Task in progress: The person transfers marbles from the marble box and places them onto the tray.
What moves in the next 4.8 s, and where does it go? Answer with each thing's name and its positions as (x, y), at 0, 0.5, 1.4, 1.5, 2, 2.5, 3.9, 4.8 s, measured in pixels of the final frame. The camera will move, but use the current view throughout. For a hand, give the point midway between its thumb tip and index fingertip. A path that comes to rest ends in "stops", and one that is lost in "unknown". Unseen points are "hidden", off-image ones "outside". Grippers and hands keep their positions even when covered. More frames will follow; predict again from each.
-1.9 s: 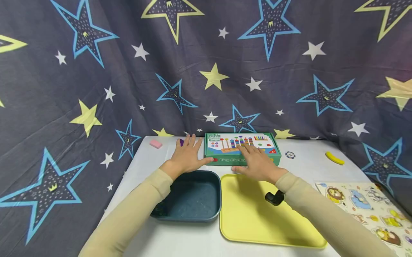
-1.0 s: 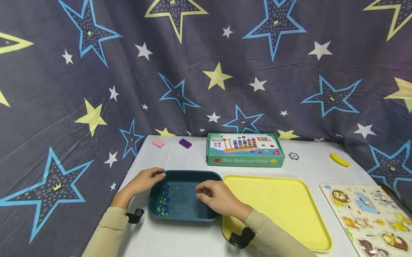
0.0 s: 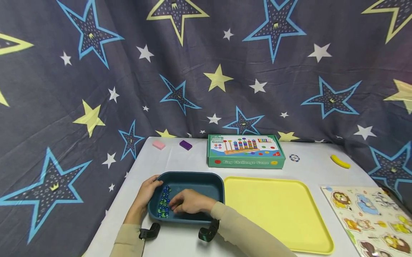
green glass marble: hidden (168, 214) (183, 203) (189, 200) (228, 173) (235, 182) hidden (322, 233)
right hand: (177, 211) (174, 218) (187, 205) (194, 201) (233, 173) (241, 179) (236, 175) (184, 207)

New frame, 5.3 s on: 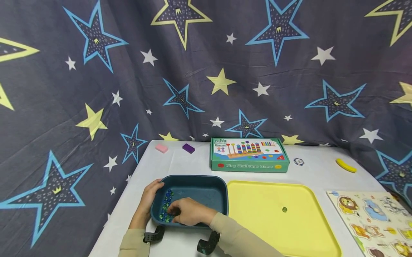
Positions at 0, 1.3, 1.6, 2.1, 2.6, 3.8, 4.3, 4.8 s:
blue-green glass marble: hidden (175, 218) (192, 205) (222, 187) (242, 179) (237, 189) (334, 248) (334, 248)
right hand: (175, 219) (181, 219) (196, 205) (226, 189) (246, 180) (242, 191) (245, 187) (229, 186)

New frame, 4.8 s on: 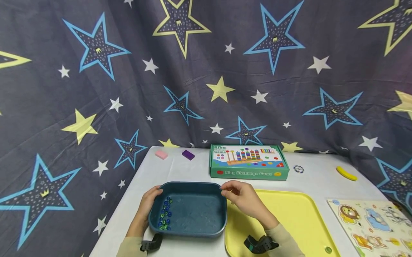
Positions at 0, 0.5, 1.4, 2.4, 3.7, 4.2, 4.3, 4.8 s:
blue glass marble: hidden hidden hidden hidden (178, 217) (202, 200) (206, 198) (231, 188)
right hand: (227, 192) (203, 210) (180, 227) (175, 232) (184, 219) (205, 203) (211, 200) (235, 190)

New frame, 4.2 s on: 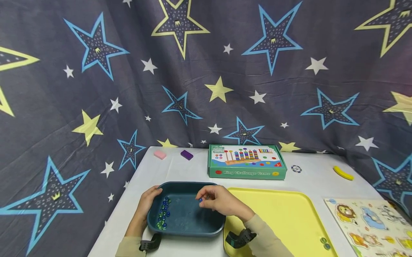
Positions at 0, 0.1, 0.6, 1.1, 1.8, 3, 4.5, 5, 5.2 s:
blue glass marble: (201, 200) (205, 198) (230, 188) (231, 197) (232, 198) (328, 249) stops
blue glass marble: hidden hidden hidden hidden hidden hidden (162, 227) (164, 220) (170, 214)
right hand: (204, 203) (209, 200) (234, 190) (237, 198) (236, 198) (187, 208) (169, 232) (170, 223) (175, 215)

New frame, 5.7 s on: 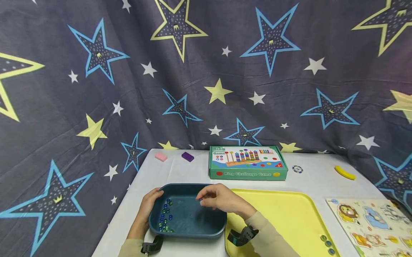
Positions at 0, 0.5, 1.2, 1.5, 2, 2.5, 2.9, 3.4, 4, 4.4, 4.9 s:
blue glass marble: (200, 201) (226, 189) (230, 198) (230, 200) (230, 200) (233, 206) stops
right hand: (205, 202) (231, 190) (236, 199) (236, 201) (236, 202) (236, 198) (229, 189) (198, 206) (183, 225) (179, 229) (177, 233)

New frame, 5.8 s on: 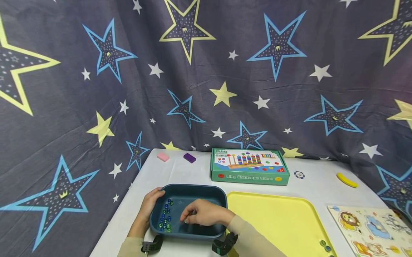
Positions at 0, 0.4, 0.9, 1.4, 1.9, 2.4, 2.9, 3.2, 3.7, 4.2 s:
green glass marble: (183, 221) (202, 207) (231, 192) (246, 193) (243, 200) (243, 202) (248, 211) stops
right hand: (189, 222) (208, 208) (237, 194) (252, 195) (250, 201) (249, 203) (247, 190) (231, 194) (202, 205) (178, 219)

